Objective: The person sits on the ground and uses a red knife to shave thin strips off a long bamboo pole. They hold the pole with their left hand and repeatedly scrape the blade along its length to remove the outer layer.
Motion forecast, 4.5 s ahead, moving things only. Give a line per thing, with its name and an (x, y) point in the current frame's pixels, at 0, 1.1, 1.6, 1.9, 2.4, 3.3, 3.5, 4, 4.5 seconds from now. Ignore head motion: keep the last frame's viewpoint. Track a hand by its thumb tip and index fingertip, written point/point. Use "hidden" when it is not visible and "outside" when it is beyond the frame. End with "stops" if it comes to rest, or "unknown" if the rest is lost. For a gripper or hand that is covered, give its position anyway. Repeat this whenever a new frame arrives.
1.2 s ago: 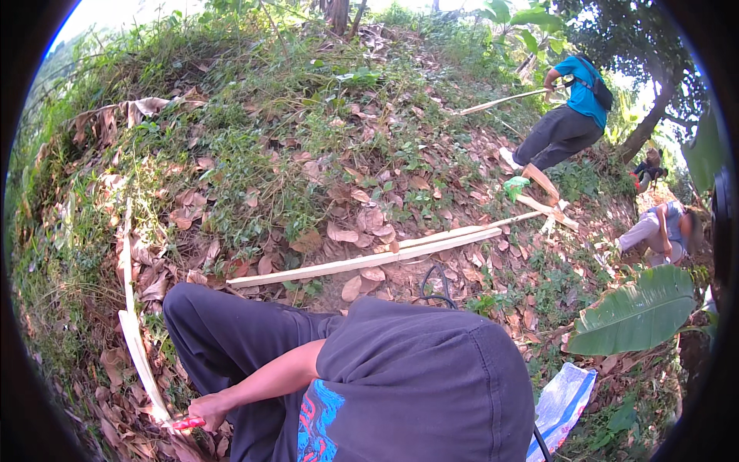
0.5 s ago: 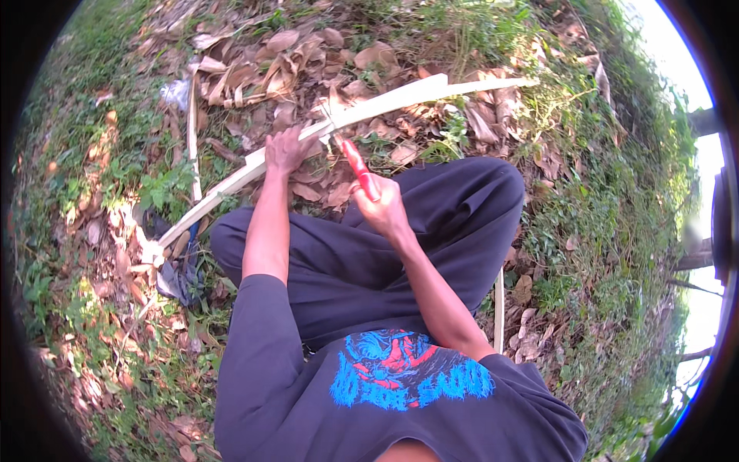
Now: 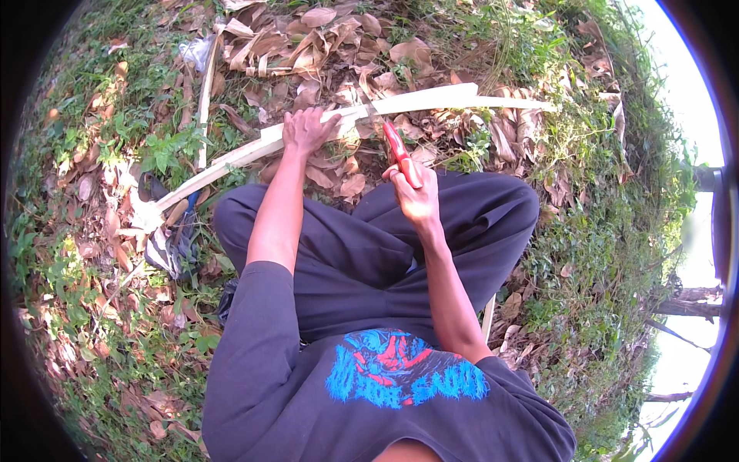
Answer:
red-handled hand saw: (393, 139) (404, 136) (399, 140) (391, 142) (387, 143) (383, 135) (385, 134) (425, 128) (417, 140)
left hand: (338, 119)/(318, 115) (339, 112)/(321, 110) (341, 114)/(328, 109) (341, 108)/(326, 112) (341, 107)/(328, 113) (342, 105)/(328, 114) (343, 107)/(328, 111) (341, 106)/(332, 103) (349, 114)/(335, 109)
right hand: (393, 172)/(387, 177) (407, 181)/(400, 183) (405, 190)/(399, 191) (398, 192)/(391, 193) (394, 190)/(387, 193) (397, 180)/(390, 186) (401, 179)/(394, 183) (440, 180)/(428, 182) (429, 192)/(420, 192)

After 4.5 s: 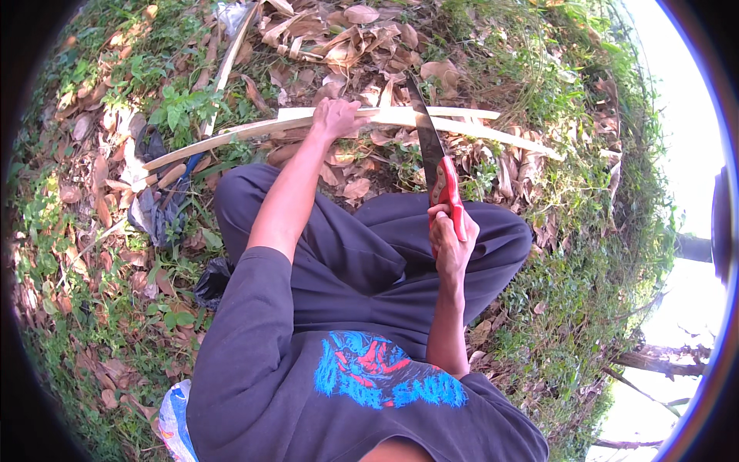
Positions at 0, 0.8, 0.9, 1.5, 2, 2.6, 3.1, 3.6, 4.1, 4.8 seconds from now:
red-handled hand saw: (440, 161) (410, 148) (410, 148) (409, 148) (411, 150) (405, 155) (410, 154) (406, 151) (410, 155) (427, 173)
right hand: (440, 212)/(431, 211) (410, 196)/(402, 199) (410, 197)/(402, 200) (410, 196)/(402, 197) (410, 197)/(403, 198) (403, 203)/(397, 202) (405, 204)/(398, 203) (406, 198)/(397, 199) (413, 200)/(403, 201) (429, 234)/(418, 230)

